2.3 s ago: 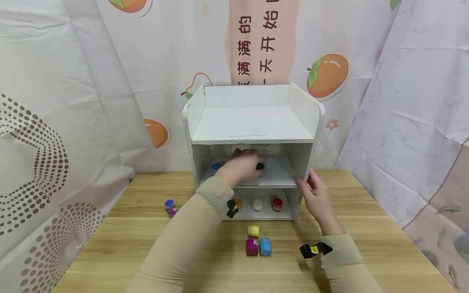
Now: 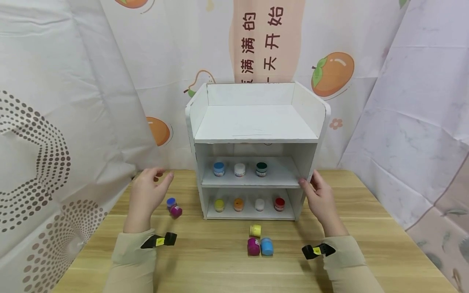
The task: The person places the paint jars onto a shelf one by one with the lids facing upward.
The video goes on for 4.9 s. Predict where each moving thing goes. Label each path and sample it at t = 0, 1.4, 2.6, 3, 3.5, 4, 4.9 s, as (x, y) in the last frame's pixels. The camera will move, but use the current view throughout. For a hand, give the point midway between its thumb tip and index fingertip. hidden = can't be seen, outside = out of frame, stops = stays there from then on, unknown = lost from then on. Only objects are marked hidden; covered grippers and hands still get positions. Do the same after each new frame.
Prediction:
magenta paint jar: (176, 212) (177, 212) (183, 213) (184, 212) (184, 209) (186, 209) (185, 215)
left hand: (171, 174) (176, 211) (187, 217) (188, 217) (187, 213) (188, 214) (189, 206)

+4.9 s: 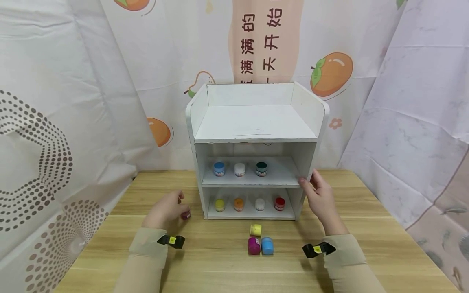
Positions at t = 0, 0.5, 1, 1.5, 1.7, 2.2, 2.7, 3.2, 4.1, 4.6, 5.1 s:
magenta paint jar: (185, 214) (186, 213) (187, 214) (186, 216) (186, 215) (186, 214) (186, 213) (186, 212) (200, 208) (224, 205) (251, 200)
left hand: (189, 206) (188, 197) (190, 210) (190, 212) (191, 213) (192, 207) (193, 214) (193, 215) (207, 213) (232, 207) (260, 201)

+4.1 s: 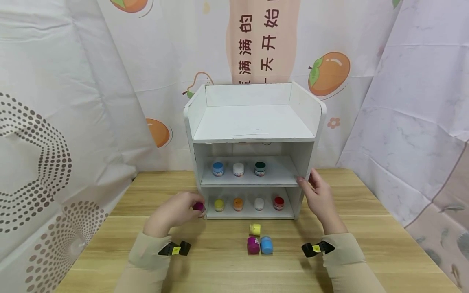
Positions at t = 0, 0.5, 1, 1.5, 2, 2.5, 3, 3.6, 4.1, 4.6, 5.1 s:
magenta paint jar: (199, 208) (223, 205) (250, 200) (270, 181) (281, 173) (282, 170) stops
left hand: (206, 213) (231, 206) (258, 200) (278, 183) (288, 174) (288, 172) (292, 173) (293, 170) (294, 170) (289, 168) (256, 176)

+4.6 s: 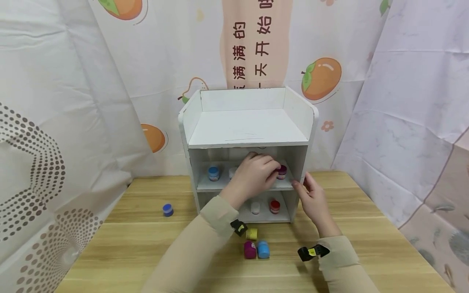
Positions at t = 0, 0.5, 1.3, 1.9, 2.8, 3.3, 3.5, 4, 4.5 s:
left hand: (283, 171) (251, 179) (184, 176) (177, 178) (175, 197) (175, 205) stops

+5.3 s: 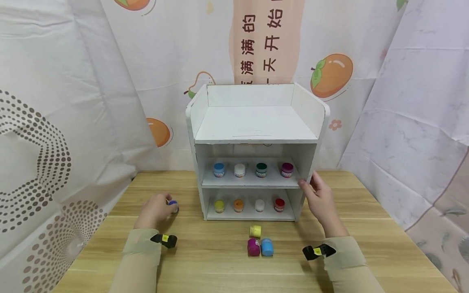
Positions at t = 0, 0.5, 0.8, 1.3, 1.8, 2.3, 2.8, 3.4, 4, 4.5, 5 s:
dark blue paint jar: (174, 206) (174, 205) (174, 205) (174, 205) (175, 204) (174, 204) (175, 196) (183, 193) (191, 199) (210, 203) (220, 189)
left hand: (177, 205) (179, 207) (177, 202) (179, 200) (181, 204) (181, 206) (183, 196) (192, 194) (201, 200) (219, 205) (228, 190)

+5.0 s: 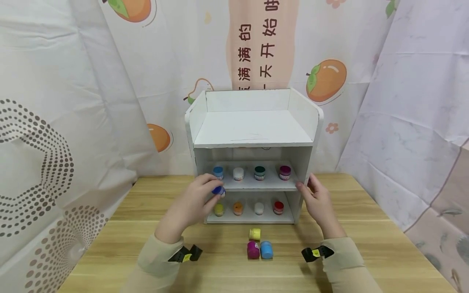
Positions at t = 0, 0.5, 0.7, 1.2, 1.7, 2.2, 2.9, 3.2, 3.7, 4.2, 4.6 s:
dark blue paint jar: (218, 191) (217, 168) (218, 158) (215, 138) (215, 131) stops
left hand: (227, 192) (225, 168) (224, 156) (221, 138) (219, 132) (222, 131) (220, 127) (220, 127) (219, 119) (193, 121) (184, 141)
right hand: (305, 177) (305, 177) (304, 177) (305, 177) (305, 177) (305, 178) (306, 177) (306, 177) (306, 177) (321, 167) (320, 167)

